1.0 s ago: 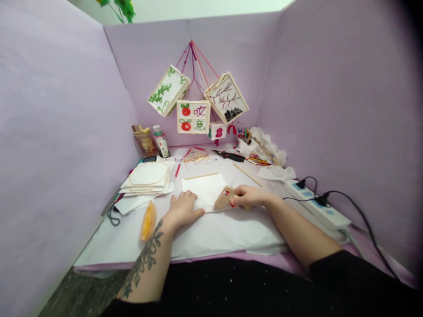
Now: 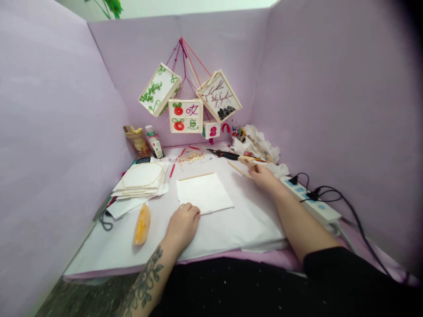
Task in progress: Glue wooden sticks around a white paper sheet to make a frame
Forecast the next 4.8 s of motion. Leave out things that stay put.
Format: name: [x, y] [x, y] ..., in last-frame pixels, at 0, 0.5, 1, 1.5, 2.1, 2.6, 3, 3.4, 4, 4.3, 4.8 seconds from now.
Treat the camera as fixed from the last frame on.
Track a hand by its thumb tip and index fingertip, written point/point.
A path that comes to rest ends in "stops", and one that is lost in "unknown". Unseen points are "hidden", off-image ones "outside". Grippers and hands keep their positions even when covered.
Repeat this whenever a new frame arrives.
beige hot glue gun: [237, 179] [248, 175] stops

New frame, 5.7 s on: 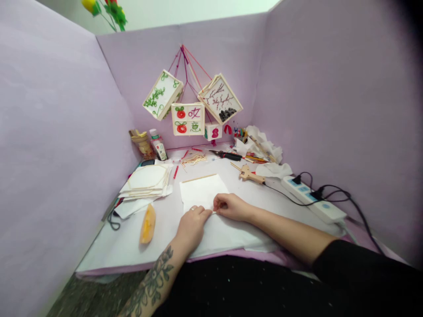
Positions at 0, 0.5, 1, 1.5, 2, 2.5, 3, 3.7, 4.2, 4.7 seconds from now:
left hand: [203, 218]/[211, 214] [201, 218]/[211, 213] [201, 218]/[211, 212] [193, 206]/[188, 200] [208, 219]/[213, 219] [199, 216]/[208, 212] [197, 195]/[197, 192] [204, 195]/[193, 185] [207, 194]/[196, 183] [201, 193]/[194, 183]
right hand: [219, 211]/[216, 209] [229, 195]/[224, 192] [233, 203]/[228, 204] [234, 202]/[229, 202] [237, 209]/[233, 209] [230, 204]/[226, 207] [215, 213]/[212, 217] [209, 178]/[205, 180] [212, 175]/[212, 177] [211, 174]/[209, 172]

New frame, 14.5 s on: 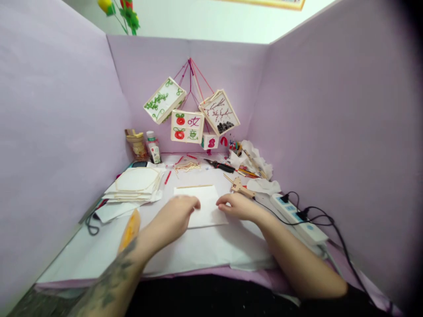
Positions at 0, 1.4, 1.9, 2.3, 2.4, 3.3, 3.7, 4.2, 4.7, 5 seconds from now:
white panel framed with wooden sticks: [135, 180] [135, 180] [143, 171] [150, 163] [159, 159] [186, 187] [201, 202] stops
right hand: [218, 207]/[215, 208] [147, 181]/[154, 183] unknown

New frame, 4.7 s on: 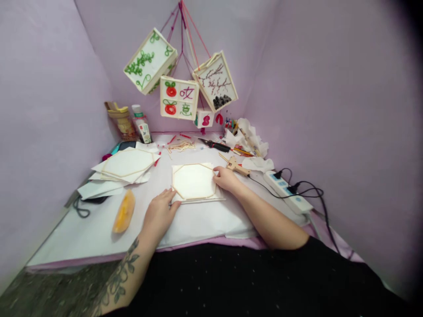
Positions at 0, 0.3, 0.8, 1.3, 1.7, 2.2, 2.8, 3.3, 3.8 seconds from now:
white panel framed with wooden sticks: [194, 181] [195, 181] [195, 182] [196, 183] [196, 183] [198, 184] [152, 151] [125, 167] [125, 167]
left hand: [177, 201]/[177, 191] [177, 201]/[177, 192] [180, 204]/[183, 201] [181, 203]/[182, 204] [180, 203]/[181, 203] [178, 204]/[180, 205] [178, 224]/[185, 223] [132, 247]/[132, 248] [121, 237]/[107, 234]
right hand: [216, 178]/[213, 171] [213, 175]/[213, 170] [203, 164]/[200, 165] [205, 165]/[201, 165] [205, 164]/[201, 165] [202, 162]/[200, 165] [165, 138]/[164, 142] [140, 148]/[144, 155] [139, 201]/[127, 199]

